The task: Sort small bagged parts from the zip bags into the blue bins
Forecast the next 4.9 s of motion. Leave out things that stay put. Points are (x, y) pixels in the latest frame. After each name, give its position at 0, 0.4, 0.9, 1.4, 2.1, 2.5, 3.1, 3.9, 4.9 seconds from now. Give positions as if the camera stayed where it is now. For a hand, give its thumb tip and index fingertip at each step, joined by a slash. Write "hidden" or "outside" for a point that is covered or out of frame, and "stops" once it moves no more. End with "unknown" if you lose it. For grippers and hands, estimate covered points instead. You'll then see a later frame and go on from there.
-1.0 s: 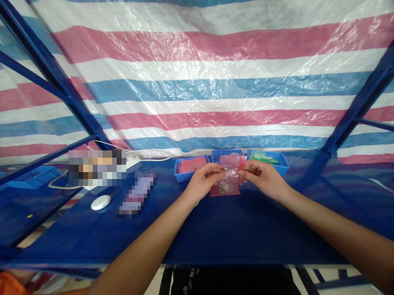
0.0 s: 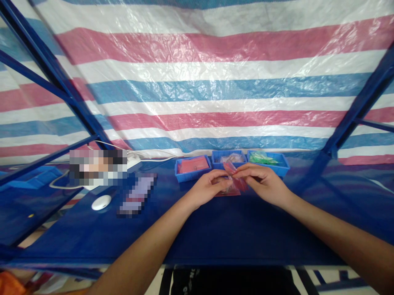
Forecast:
pink zip bag of small parts: (235, 175) (229, 182) (231, 180) (231, 170) (233, 174) (227, 174) (231, 175) (237, 176) (230, 174)
left hand: (234, 184)/(234, 177) (235, 186)/(236, 184) (234, 183)/(235, 176) (229, 178)/(227, 172) (223, 176)/(227, 174) (235, 183)/(232, 179) (233, 180)/(233, 174) (225, 175)/(229, 173) (226, 178)/(230, 174)
right hand: (245, 179)/(234, 179) (241, 179)/(232, 181) (236, 182)/(234, 177) (239, 175)/(240, 170) (244, 172)/(242, 171) (240, 178)/(236, 182) (238, 178)/(235, 175) (243, 175)/(243, 172) (243, 175)/(235, 174)

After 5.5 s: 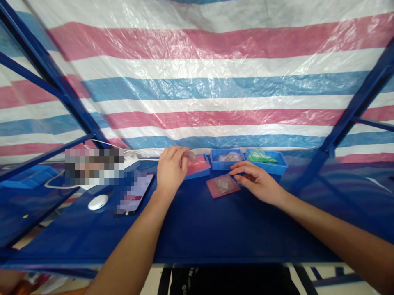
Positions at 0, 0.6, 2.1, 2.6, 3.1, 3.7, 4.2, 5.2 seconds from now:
pink zip bag of small parts: (223, 186) (223, 186) (223, 186) (223, 185) (228, 179) (231, 179) (239, 175) (235, 172)
left hand: (184, 157)/(190, 151) (193, 163)/(200, 159) (201, 165)/(201, 165) (224, 183)/(227, 186) (229, 186)/(232, 179) (229, 181)/(231, 178) (236, 178)/(235, 182) (232, 173)/(229, 167)
right hand: (237, 178)/(230, 176) (236, 179)/(230, 178) (245, 174)/(240, 168) (235, 192)/(225, 195) (241, 179)/(233, 176) (239, 181)/(235, 181) (244, 167)/(244, 158) (244, 172)/(242, 167)

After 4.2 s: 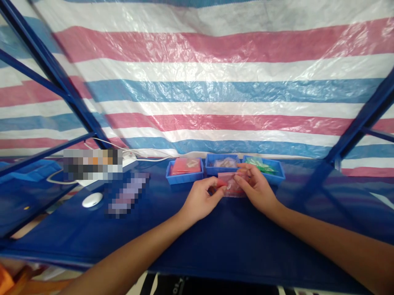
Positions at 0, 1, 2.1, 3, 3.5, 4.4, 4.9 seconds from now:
left hand: (227, 188)/(226, 191) (223, 182)/(221, 175) (230, 190)/(226, 184) (225, 188)/(225, 188) (223, 185)/(227, 185) (230, 188)/(234, 182) (229, 188)/(229, 184)
right hand: (236, 177)/(238, 167) (235, 182)/(234, 176) (237, 192)/(235, 180) (242, 187)/(240, 186) (245, 184)/(240, 186) (238, 191)/(240, 177) (238, 189)/(240, 183)

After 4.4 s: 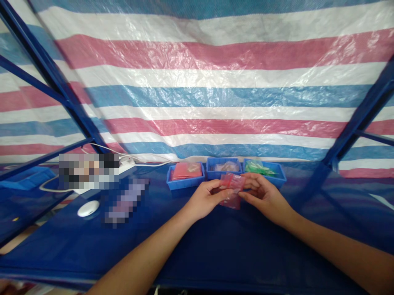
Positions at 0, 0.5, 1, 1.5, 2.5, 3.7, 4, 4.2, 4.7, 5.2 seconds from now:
pink zip bag of small parts: (231, 190) (235, 192) (237, 193) (237, 191) (222, 170) (197, 171) stops
left hand: (234, 192)/(237, 186) (233, 192)/(232, 188) (232, 193)/(231, 188) (231, 192)/(228, 187) (212, 173)/(214, 164) (190, 173)/(199, 168) (196, 177)/(198, 173) (202, 183)/(198, 173) (201, 184)/(199, 167) (203, 187)/(202, 169)
right hand: (242, 195)/(242, 180) (242, 193)/(243, 187) (243, 191)/(243, 187) (245, 190)/(243, 188) (247, 191)/(238, 186) (245, 193)/(239, 187) (246, 194)/(239, 187) (246, 198)/(237, 191) (261, 183)/(264, 153) (265, 176)/(271, 152)

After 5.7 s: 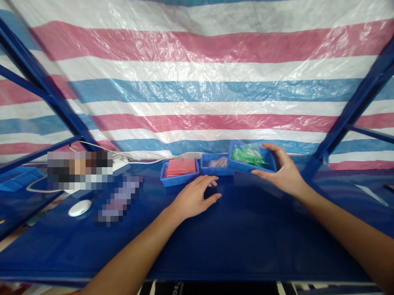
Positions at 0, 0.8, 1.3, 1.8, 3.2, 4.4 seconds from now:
blue plastic bin: (252, 159) (238, 183) (232, 180) (231, 180) (225, 188) (254, 160)
bunch of green parts bags: (248, 155) (233, 181) (220, 186) (215, 191) (220, 206) (228, 200)
left hand: (221, 196)/(221, 180) (227, 212)/(218, 168) (228, 215)/(213, 163) (226, 214)/(213, 164) (233, 220)/(237, 189) (233, 217)/(235, 192)
right hand: (254, 170)/(263, 146) (245, 191)/(253, 151) (237, 198)/(244, 157) (237, 195)/(242, 157) (235, 200)/(233, 167) (262, 159)/(260, 149)

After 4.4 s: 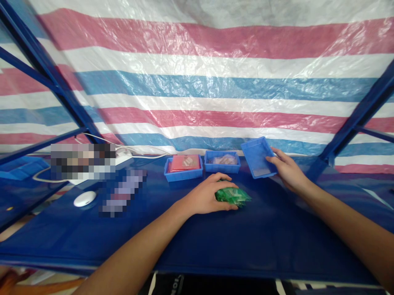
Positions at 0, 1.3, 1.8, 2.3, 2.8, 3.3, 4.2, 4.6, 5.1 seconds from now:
blue plastic bin: (259, 158) (260, 167) (258, 162) (257, 163) (257, 162) (269, 164) stops
blue plastic bin: (222, 162) (222, 162) (222, 162) (222, 162) (222, 162) (223, 162) (229, 158) (240, 163) (252, 178)
bunch of green parts bags: (233, 197) (227, 193) (235, 195) (225, 193) (227, 196) (222, 190) (219, 187) stops
bunch of clear parts bags: (225, 160) (225, 160) (225, 160) (225, 160) (225, 160) (226, 159) (233, 158) (245, 158) (254, 173)
left hand: (237, 213)/(239, 189) (229, 206)/(234, 187) (226, 204)/(237, 191) (245, 225)/(255, 202) (255, 236)/(268, 219) (239, 205)/(242, 194) (233, 198)/(237, 189) (231, 196)/(235, 184) (234, 210)/(220, 158)
right hand: (267, 157)/(266, 148) (262, 162)/(260, 160) (263, 169)/(255, 164) (262, 170)/(255, 166) (257, 169)/(248, 163) (243, 173)/(236, 165) (247, 169)/(243, 166) (259, 169)/(258, 166) (276, 174)/(273, 169)

